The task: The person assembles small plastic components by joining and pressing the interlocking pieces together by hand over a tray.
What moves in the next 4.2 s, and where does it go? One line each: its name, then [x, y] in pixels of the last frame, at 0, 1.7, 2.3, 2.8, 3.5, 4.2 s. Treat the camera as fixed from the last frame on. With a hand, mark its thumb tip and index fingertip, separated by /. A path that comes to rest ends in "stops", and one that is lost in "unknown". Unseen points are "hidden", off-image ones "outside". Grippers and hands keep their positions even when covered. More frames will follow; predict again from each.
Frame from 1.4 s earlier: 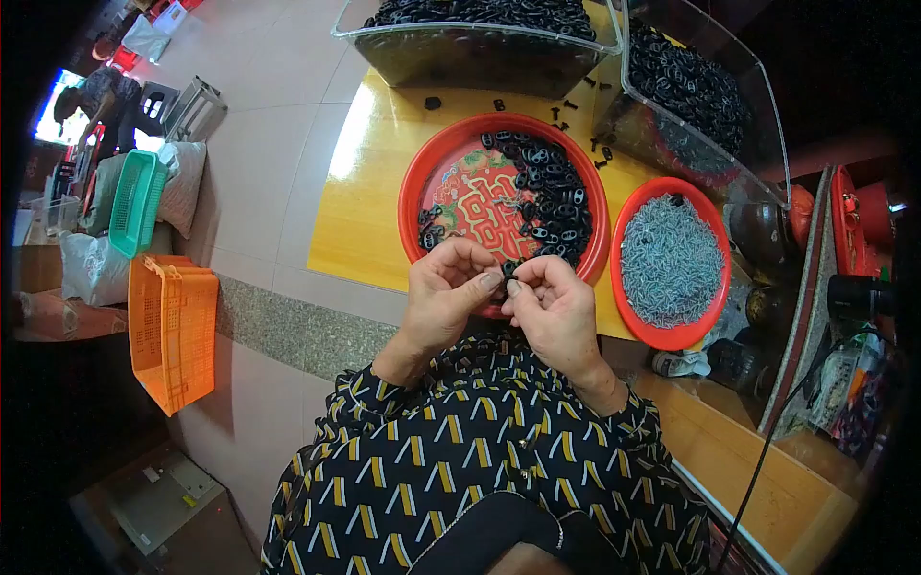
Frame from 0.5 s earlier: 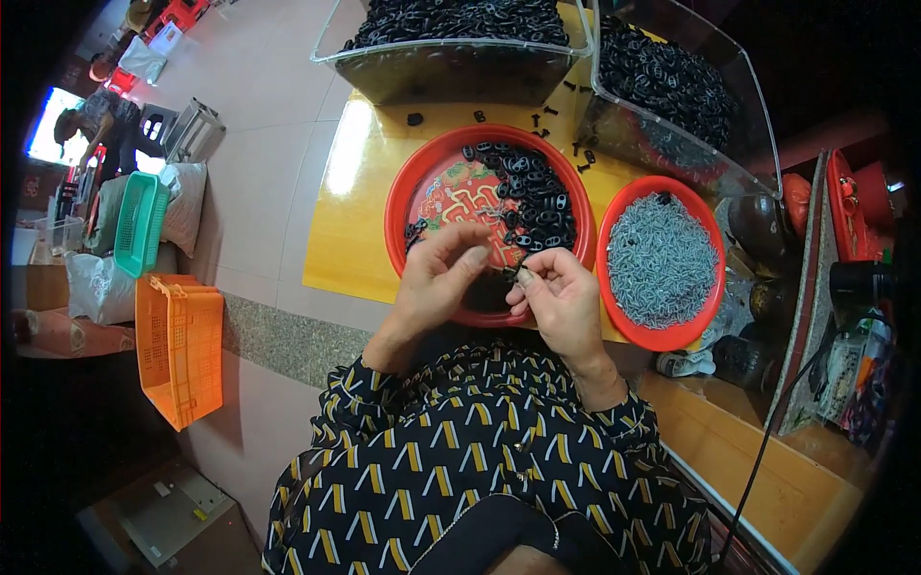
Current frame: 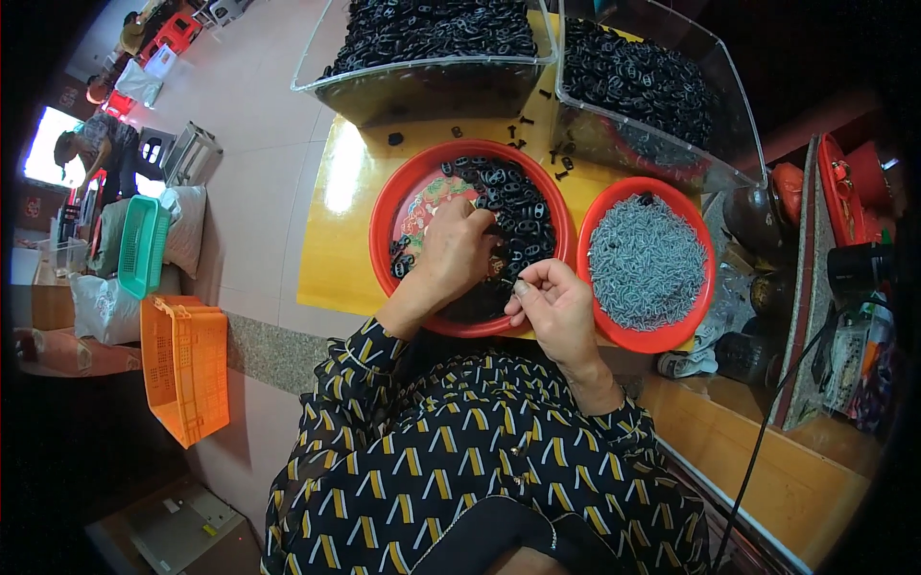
small black plastic plunger: [514, 283] [495, 284] [487, 298] [487, 301] [491, 301] [496, 302]
left hand: [488, 237]/[488, 225] [468, 311]/[472, 283] [464, 314]/[470, 284] [472, 315]/[479, 288] [472, 316]/[478, 292] [463, 305]/[468, 278]
right hand: [519, 284]/[519, 280] [505, 287]/[502, 283] [494, 300]/[495, 297] [490, 303]/[493, 299] [490, 305]/[486, 301] [501, 305]/[496, 288]

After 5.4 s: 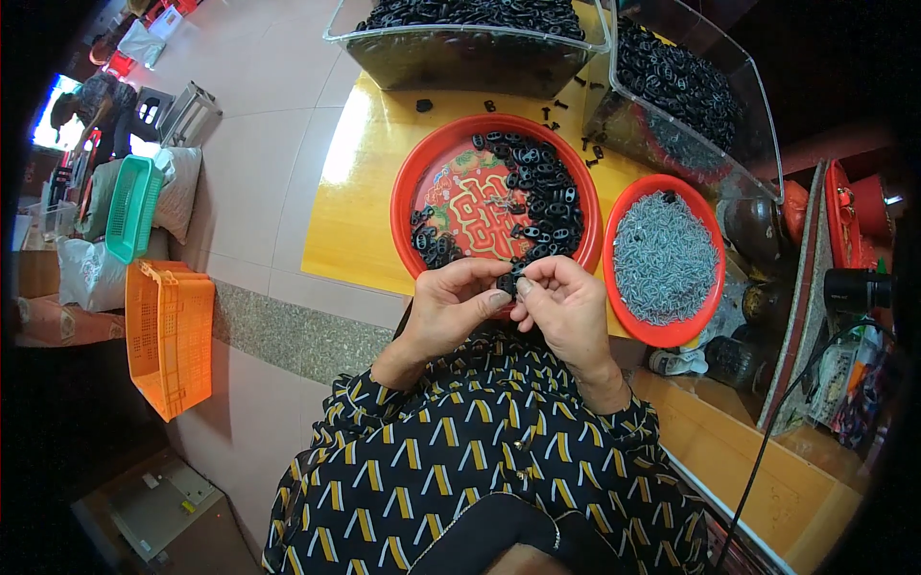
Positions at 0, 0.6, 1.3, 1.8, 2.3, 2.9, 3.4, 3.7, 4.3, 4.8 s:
black oval plastic housing: [505, 283] [508, 284] [511, 289] [514, 280] [641, 130] hidden hidden hidden hidden hidden
small black plastic plunger: hidden hidden hidden hidden hidden hidden [522, 214] [521, 247] [511, 266] [510, 269]
left hand: [501, 297]/[507, 266] [503, 296]/[509, 266] [508, 297]/[517, 274] [508, 290]/[517, 262] [484, 286]/[483, 258] [461, 252]/[459, 233] [470, 186]/[467, 181] [469, 199]/[470, 184] [494, 264]/[499, 259] [487, 265]/[490, 257]
right hand: [522, 282]/[521, 278] [528, 282]/[519, 277] [525, 288]/[519, 281] [530, 277]/[522, 270] [650, 165]/[630, 150] [530, 215]/[528, 211] [529, 216]/[533, 213] [530, 252]/[534, 248] [515, 277]/[514, 269] [519, 274]/[518, 264]

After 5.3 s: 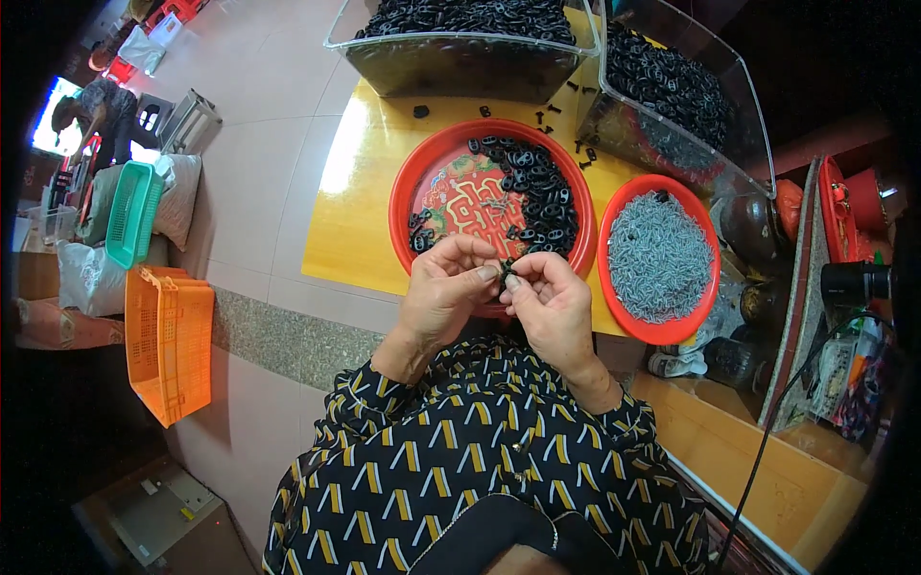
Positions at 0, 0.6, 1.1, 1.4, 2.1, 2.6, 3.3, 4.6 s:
small black plastic plunger: [507, 267] [509, 271] [530, 260] [531, 265] [533, 269] [511, 270] [508, 276] hidden
black oval plastic housing: hidden hidden hidden hidden [499, 187] [481, 265] [486, 273] [498, 284]
left hand: [490, 268]/[491, 251] [497, 277]/[499, 268] [483, 244]/[487, 222] [486, 197]/[506, 183] [488, 194]/[493, 193] [478, 277]/[484, 247] [483, 287]/[488, 259] [493, 294]/[501, 268]
right hand: [510, 280]/[512, 269] [510, 283]/[512, 277] [532, 267]/[533, 257] [534, 271]/[534, 259] [535, 273]/[532, 267] [517, 275]/[515, 273] [512, 277]/[514, 274] [513, 283]/[513, 278]

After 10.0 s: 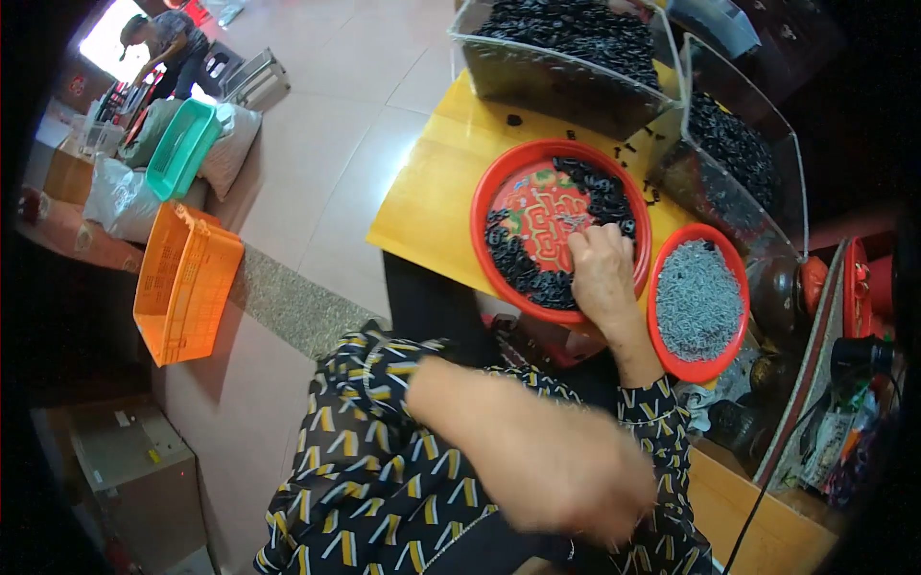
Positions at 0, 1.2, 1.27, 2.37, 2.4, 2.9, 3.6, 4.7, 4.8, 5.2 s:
left hand: [595, 506]/[602, 499] [554, 213]/[559, 209] [554, 211]/[558, 207] [555, 215]/[548, 223] [555, 214]/[548, 221] [556, 217]/[554, 222] [553, 235]/[552, 238] [562, 237]/[556, 249] [559, 234]/[557, 250] [538, 207]/[536, 221]
right hand: [581, 252]/[579, 248] [581, 247]/[577, 239] [584, 241]/[581, 234] [570, 215]/[567, 217] [569, 217]/[564, 220] [562, 228]/[559, 238] [557, 244]/[554, 253] [575, 237]/[571, 242] [571, 237]/[570, 243] [570, 218]/[569, 223]

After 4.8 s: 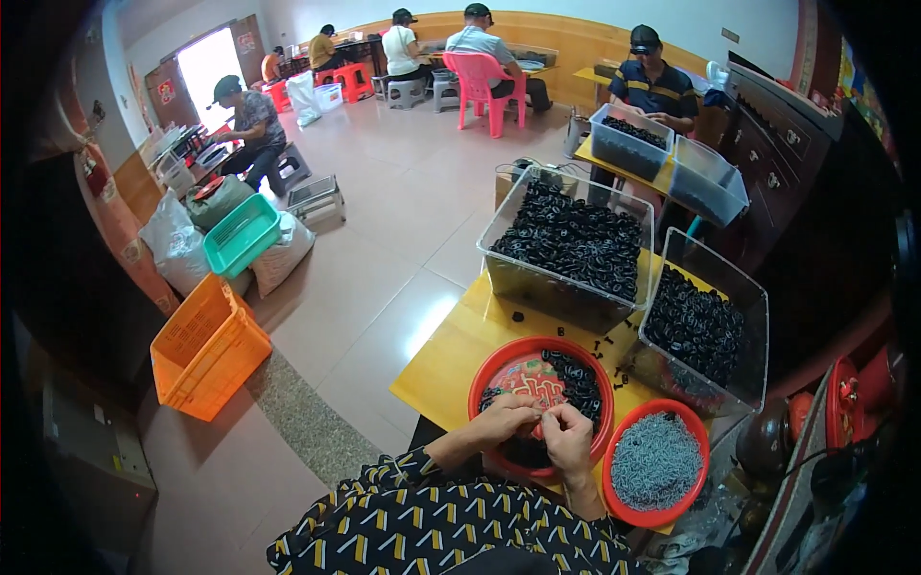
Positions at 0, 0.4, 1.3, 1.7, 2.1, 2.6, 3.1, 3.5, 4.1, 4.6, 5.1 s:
small black plastic plunger: hidden hidden [540, 407] [542, 411] [540, 414] [538, 413] [541, 415] [551, 414] [553, 430] [556, 444] [542, 421]
black oval plastic housing: hidden hidden hidden hidden hidden hidden hidden hidden hidden [533, 393] [528, 412]
left hand: [539, 412]/[535, 423] [527, 390]/[524, 401] [531, 410]/[531, 410] [528, 407]/[529, 406] [528, 411]/[526, 414] [529, 412]/[527, 413] [534, 413]/[532, 418] [540, 408]/[542, 406] [538, 368]/[545, 359] [530, 395]/[531, 388] [525, 414]/[530, 403]
right hand: [548, 414]/[546, 418] [550, 400]/[549, 403] [543, 408]/[540, 407] [541, 415]/[541, 410] [540, 417]/[540, 413] [538, 418]/[539, 413] [541, 419]/[539, 416] [550, 420]/[548, 416] [553, 539]/[532, 536] [559, 446]/[556, 440] [546, 422]/[546, 420]

